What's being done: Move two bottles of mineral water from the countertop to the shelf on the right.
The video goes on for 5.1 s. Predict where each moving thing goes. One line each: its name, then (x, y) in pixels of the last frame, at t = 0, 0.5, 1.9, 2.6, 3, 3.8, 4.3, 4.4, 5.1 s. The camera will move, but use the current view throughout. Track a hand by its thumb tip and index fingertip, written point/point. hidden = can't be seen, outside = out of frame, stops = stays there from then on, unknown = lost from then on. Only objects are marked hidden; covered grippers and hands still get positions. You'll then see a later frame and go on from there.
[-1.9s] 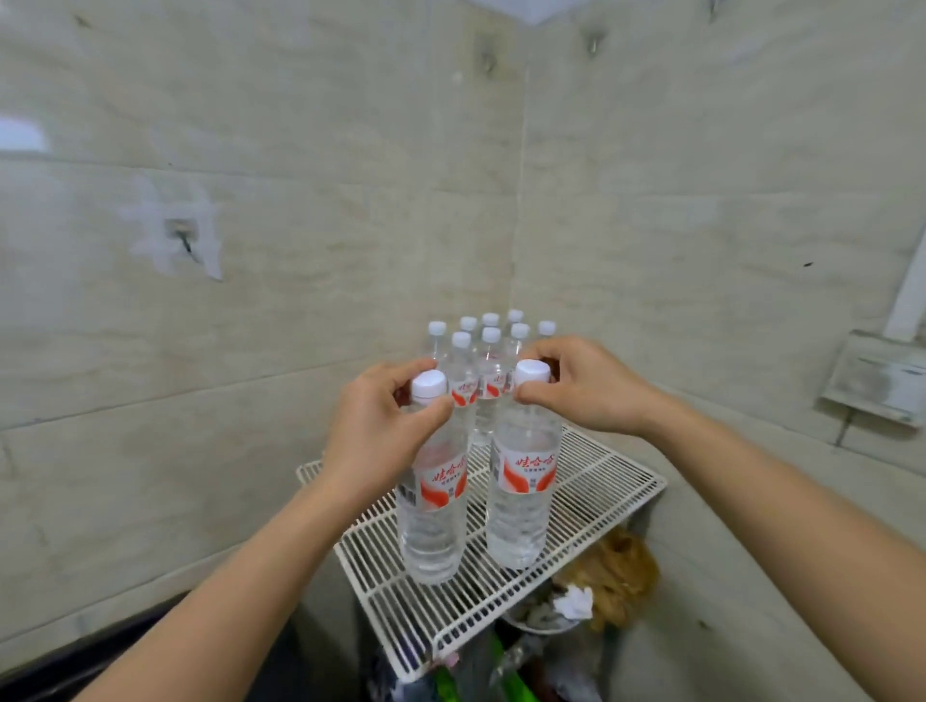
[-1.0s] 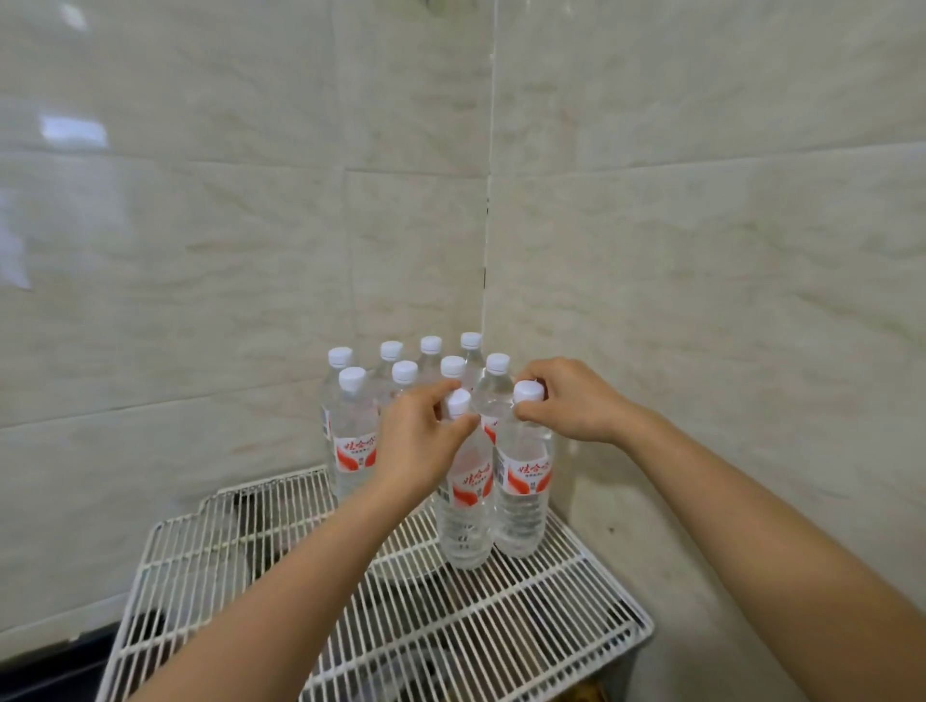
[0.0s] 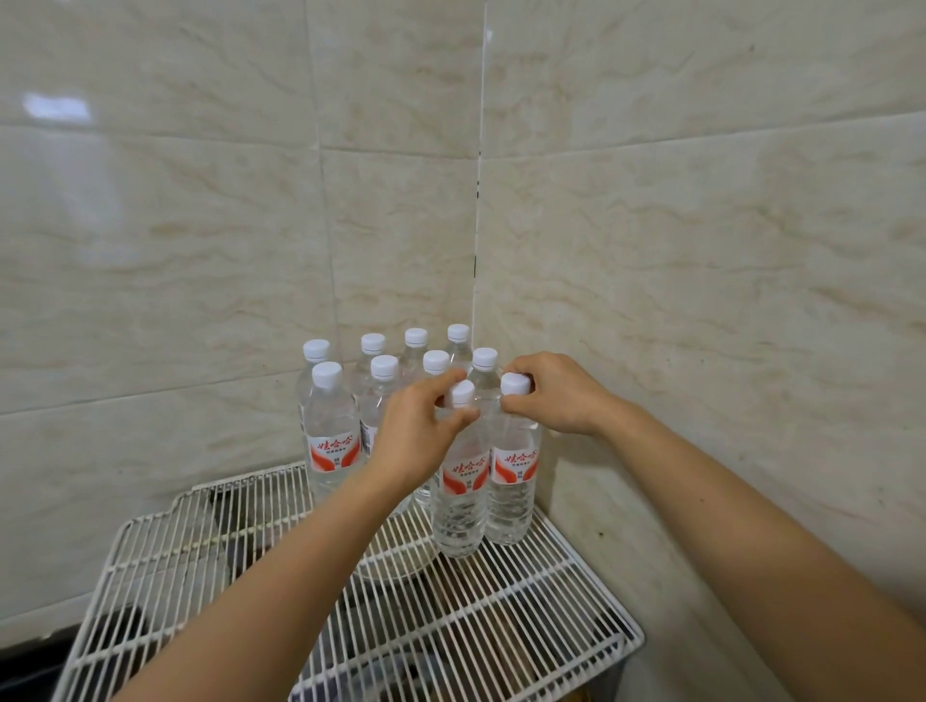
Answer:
left hand: (478, 403)/(463, 361) (444, 399)/(439, 361) unknown
right hand: (506, 402)/(515, 404) (488, 379)/(490, 365) unknown

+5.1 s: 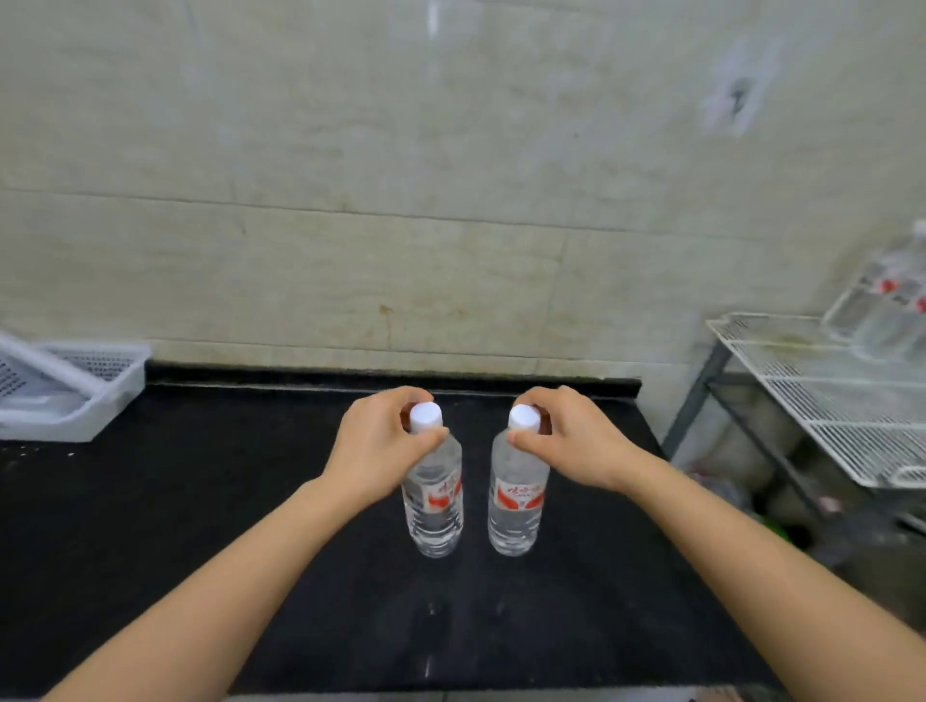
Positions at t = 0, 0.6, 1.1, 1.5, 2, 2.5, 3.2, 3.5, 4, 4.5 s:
white-capped water bottle: (433, 485) (749, 376) outside outside outside outside outside outside stops
white-capped water bottle: (517, 483) (838, 393) outside outside outside outside outside outside stops
left hand: (444, 431)/(439, 411) (801, 321)/(801, 291) outside outside outside outside outside outside/(917, 267) (650, 397)/(612, 382) (242, 639)/(186, 623)
right hand: (506, 434)/(509, 422) (874, 325)/(880, 331) outside outside outside outside outside outside (689, 385)/(667, 354) (332, 561)/(310, 504)

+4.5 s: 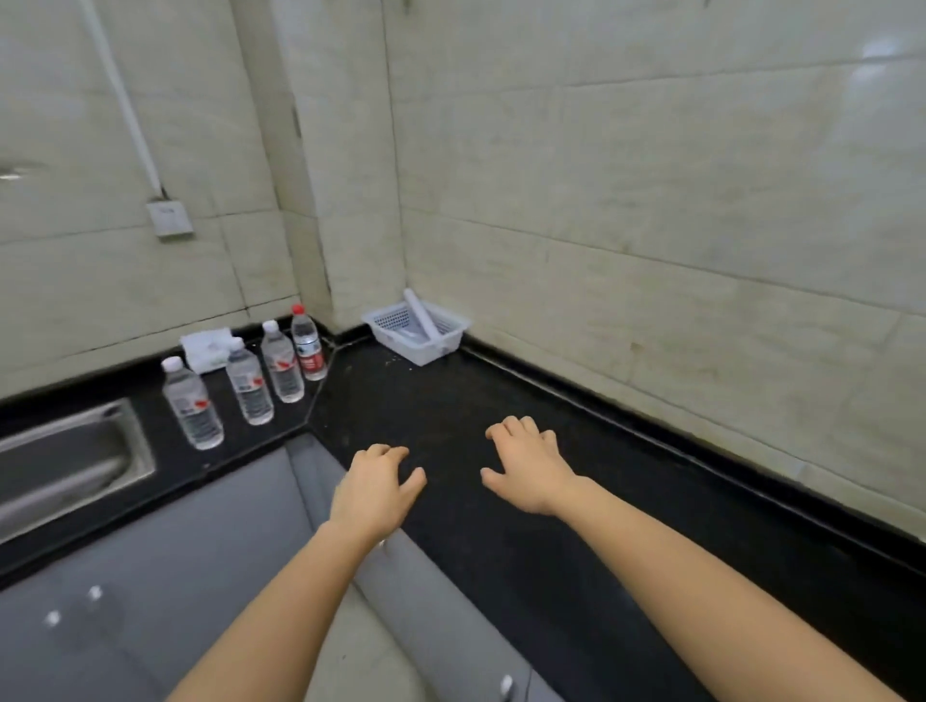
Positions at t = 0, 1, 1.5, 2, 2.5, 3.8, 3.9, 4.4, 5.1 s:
white-capped water bottle: (192, 405) (192, 405) (192, 405) (193, 404) (267, 416) outside outside hidden hidden
white-capped water bottle: (249, 382) (249, 382) (249, 382) (248, 389) (319, 423) outside hidden hidden hidden
left hand: (420, 463)/(406, 444) (183, 370)/(172, 351) (175, 362)/(178, 345) (182, 371)/(183, 359) (263, 381)/(268, 368) outside outside unknown
right hand: (481, 464)/(488, 428) (253, 377)/(260, 359) (229, 348)/(231, 331) (225, 362)/(235, 355) (295, 383)/(313, 382) unknown

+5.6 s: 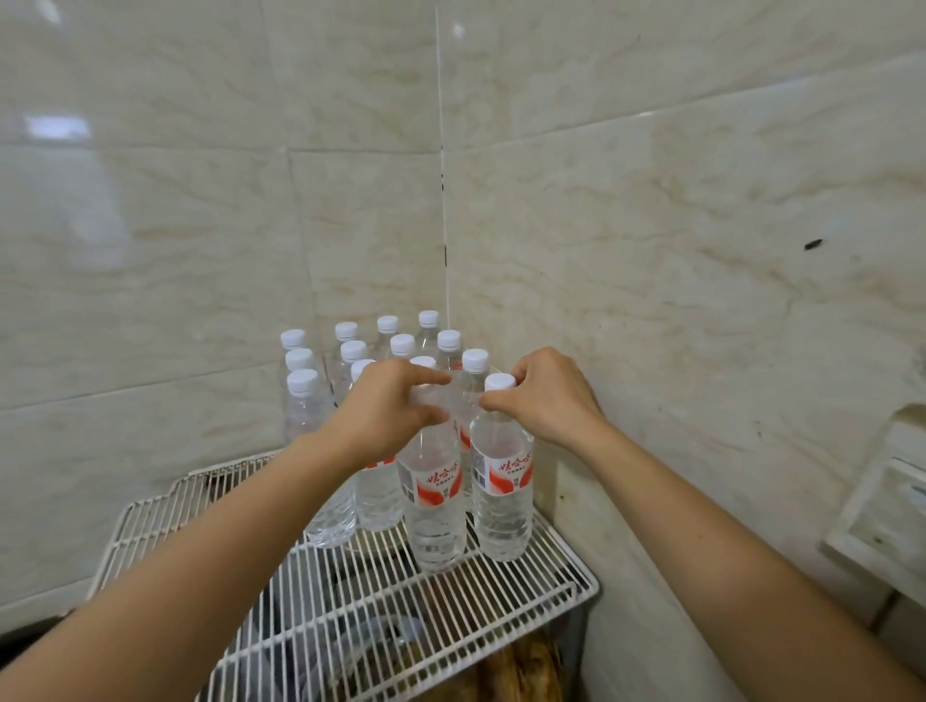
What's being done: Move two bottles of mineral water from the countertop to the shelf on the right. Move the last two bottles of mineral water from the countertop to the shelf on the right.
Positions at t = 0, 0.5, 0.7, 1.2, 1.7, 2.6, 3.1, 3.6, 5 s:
left hand: (447, 410)/(447, 370) (461, 409)/(451, 359) (458, 411)/(446, 365) (460, 411)/(453, 403) (454, 402)/(441, 385) (84, 597)/(102, 572) unknown
right hand: (483, 403)/(515, 406) (479, 393)/(522, 394) (476, 395)/(519, 396) (475, 391)/(519, 402) (474, 389)/(513, 406) (174, 544)/(191, 518) unknown

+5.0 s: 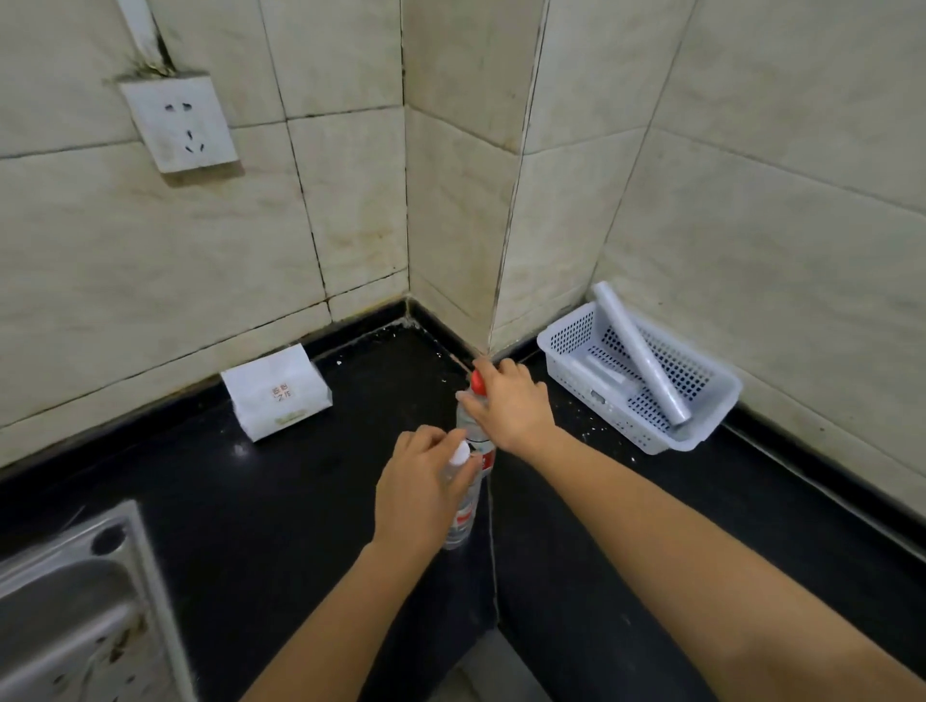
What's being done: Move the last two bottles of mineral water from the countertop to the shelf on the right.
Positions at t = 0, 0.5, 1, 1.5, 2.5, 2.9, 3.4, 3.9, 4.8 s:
white-capped water bottle: (460, 496) (465, 508) outside hidden hidden hidden hidden hidden hidden
red-capped water bottle: (476, 423) (515, 462) outside hidden hidden hidden hidden hidden hidden
left hand: (476, 457)/(463, 426) (476, 473)/(460, 430) outside unknown
right hand: (463, 388)/(478, 358) (526, 446)/(536, 435) outside unknown

